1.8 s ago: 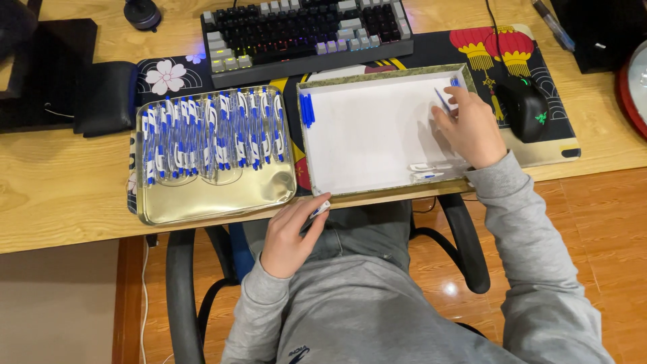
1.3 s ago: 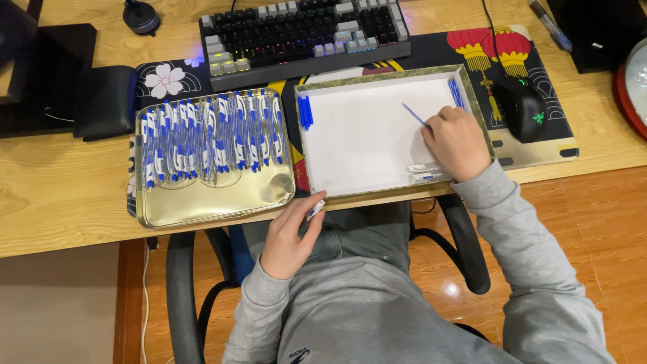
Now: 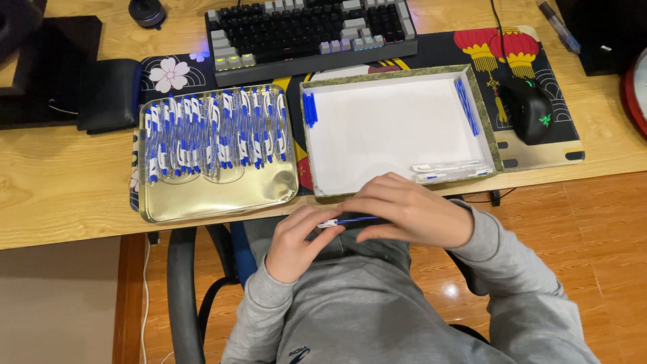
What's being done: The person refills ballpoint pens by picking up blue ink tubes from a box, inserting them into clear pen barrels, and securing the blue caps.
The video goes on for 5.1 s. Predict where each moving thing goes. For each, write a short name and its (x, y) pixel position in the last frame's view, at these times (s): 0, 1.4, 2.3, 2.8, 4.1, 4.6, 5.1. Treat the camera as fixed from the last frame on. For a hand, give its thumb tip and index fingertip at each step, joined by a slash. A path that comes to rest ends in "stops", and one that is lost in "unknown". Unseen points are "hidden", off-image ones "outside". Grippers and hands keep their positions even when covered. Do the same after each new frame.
clear pen barrel with white clip: (326, 224) (330, 242) (326, 234) (313, 224) (319, 236) (321, 230) (322, 223)
blue pen cap: hidden hidden (337, 111) (362, 140) (337, 230) hidden hidden
left hand: (341, 225)/(343, 213) (342, 243)/(341, 241) (339, 235)/(339, 230) (330, 223)/(336, 211) (336, 233)/(340, 224) (331, 227)/(335, 221) (323, 226)/(322, 216)
right hand: (354, 234)/(341, 209) (341, 126)/(317, 104) (343, 129)/(341, 122) (355, 144)/(351, 137) (348, 228)/(337, 228) (339, 232)/(318, 228) (344, 223)/(332, 217)

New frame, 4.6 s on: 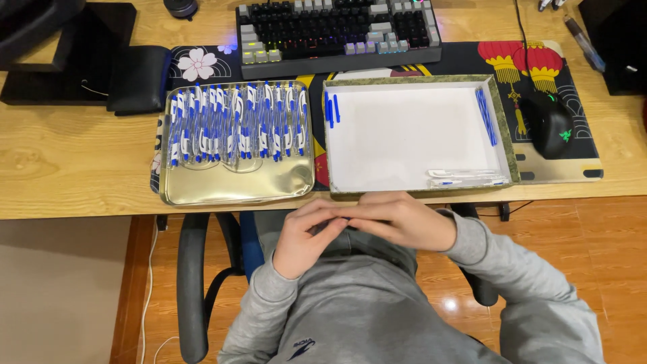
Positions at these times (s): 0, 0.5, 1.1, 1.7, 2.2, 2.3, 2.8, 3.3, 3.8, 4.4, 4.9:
clear pen barrel with white clip: (334, 220) (336, 214) (358, 229) (365, 222) (274, 171) (255, 162) (231, 146) (209, 123) hidden hidden hidden
clear pen barrel with white clip: (462, 173) (462, 173) (462, 173) (462, 173) (462, 173) (462, 173) (462, 173) (462, 173) (439, 171) (423, 142) (327, 197)
left hand: (344, 219)/(349, 213) (336, 217)/(337, 207) (353, 230)/(353, 224) (364, 225)/(362, 216) (270, 181)/(270, 164) (252, 172)/(251, 155) (226, 156)/(225, 146) (205, 135)/(203, 126) (221, 134)/(219, 125) (253, 143)/(249, 125) (325, 210)/(321, 196)
right hand: (354, 222)/(334, 217) (358, 215)/(347, 208) (381, 225)/(372, 207) (362, 257)/(388, 166) (430, 185)/(464, 131) (434, 177)/(464, 130) (510, 145)/(526, 119) (458, 170)/(448, 158) (450, 176)/(447, 168) (443, 152)/(438, 141) (357, 185)/(343, 180)

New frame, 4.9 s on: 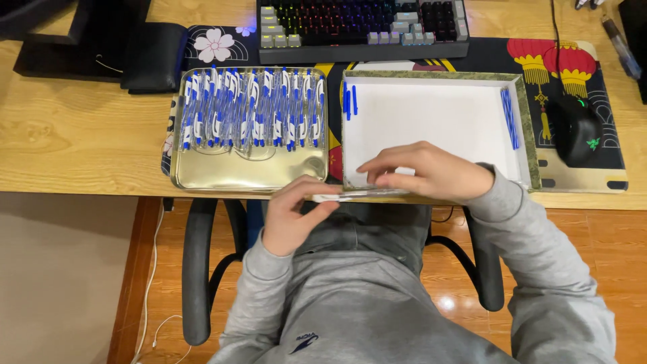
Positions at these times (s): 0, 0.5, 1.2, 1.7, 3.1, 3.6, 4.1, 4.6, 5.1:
clear pen barrel with white clip: (356, 194) (341, 211) (320, 220) (323, 224) (348, 208) (348, 203) (351, 208) (340, 217) (340, 213)
left hand: (341, 204)/(337, 189) (328, 197)/(327, 192) (326, 190)/(331, 186) (335, 200)/(342, 194) (349, 209)/(355, 201) (343, 206)/(348, 199) (347, 209)/(351, 204) (346, 215)/(351, 209) (351, 214)/(350, 204)
right hand: (376, 180)/(361, 174) (351, 182)/(353, 170) (350, 183)/(356, 177) (350, 175)/(349, 168) (358, 208)/(353, 199) (564, 105)/(578, 94) (526, 98)/(520, 102) (480, 121)/(490, 113) (471, 136)/(474, 133)

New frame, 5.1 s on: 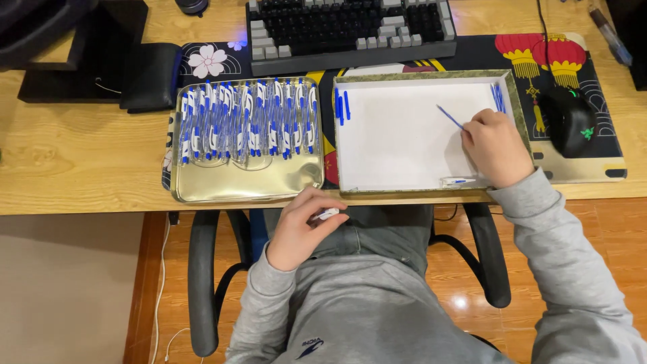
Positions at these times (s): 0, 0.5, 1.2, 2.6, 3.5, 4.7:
clear pen barrel with white clip: (326, 214) (328, 209) (330, 212) (327, 213) (341, 227) (347, 226)
blue ink tube: (453, 119) (396, 186) (372, 206) hidden hidden hidden
blue pen cap: (347, 104) (347, 104) (347, 104) (385, 165) (375, 215) hidden
left hand: (346, 217)/(344, 207) (344, 208)/(349, 199) (345, 209)/(347, 204) (347, 210)/(349, 200) (359, 225)/(361, 216) (357, 227)/(358, 216)
right hand: (463, 133)/(466, 130) (418, 184)/(410, 180) (387, 204)/(380, 205) (376, 166)/(373, 161) (369, 219)/(365, 216) (369, 234)/(353, 221)

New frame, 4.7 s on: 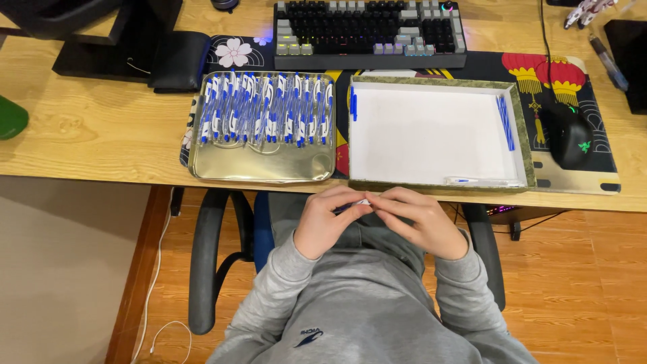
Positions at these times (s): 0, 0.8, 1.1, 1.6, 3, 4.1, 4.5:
clear pen barrel with white clip: (361, 203) (254, 129) (253, 111) (252, 111) (318, 194) (323, 215) (316, 211)
blue and white ballpoint pen: hidden hidden hidden hidden (325, 174) (240, 107) hidden
left hand: (370, 206)/(371, 196) (258, 139)/(251, 119) (265, 119)/(253, 123) (258, 123)/(250, 127) (349, 189)/(345, 183) (253, 125)/(244, 114) (266, 120)/(260, 118)
right hand: (382, 211)/(368, 197) (413, 190)/(414, 156) (407, 188)/(398, 172) (403, 187)/(391, 181) (340, 225)/(340, 220) (337, 237)/(333, 229) (340, 231)/(334, 224)

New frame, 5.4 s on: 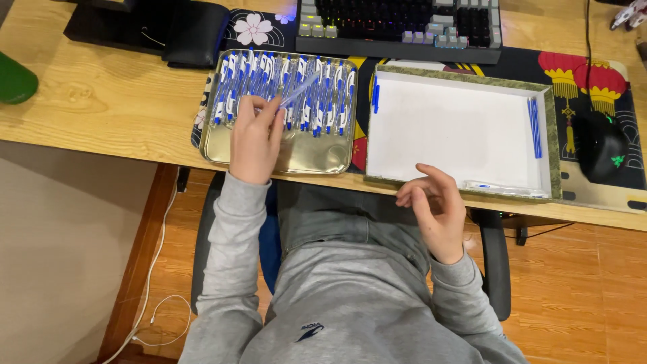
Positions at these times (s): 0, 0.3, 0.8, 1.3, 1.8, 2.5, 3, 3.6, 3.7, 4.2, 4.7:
clear pen barrel with white clip: (291, 97) (262, 81) (240, 81) (291, 67) hidden hidden hidden hidden hidden hidden hidden
clear pen barrel with white clip: (501, 188) (501, 188) (501, 188) (501, 188) (501, 188) (501, 188) (517, 168) (507, 144) (474, 157) (416, 154) (429, 158)
left hand: (280, 111)/(280, 100) (279, 95)/(277, 92) (256, 72)/(230, 45) (285, 77)/(291, 48) (278, 88)/(288, 86) (382, 144)/(381, 130) (382, 170)/(387, 182) (423, 201)/(427, 166) (400, 193)/(407, 176) (373, 184)/(376, 175) (377, 183)/(383, 171)
right hand: (418, 188)/(418, 164) (412, 190)/(407, 171) (415, 187)/(411, 174) (421, 188)/(413, 177) (452, 161)/(440, 155) (484, 187)/(478, 182) (497, 186)/(491, 178) (428, 198)/(430, 169) (414, 199)/(412, 174) (376, 174)/(377, 169) (384, 172)/(390, 164)

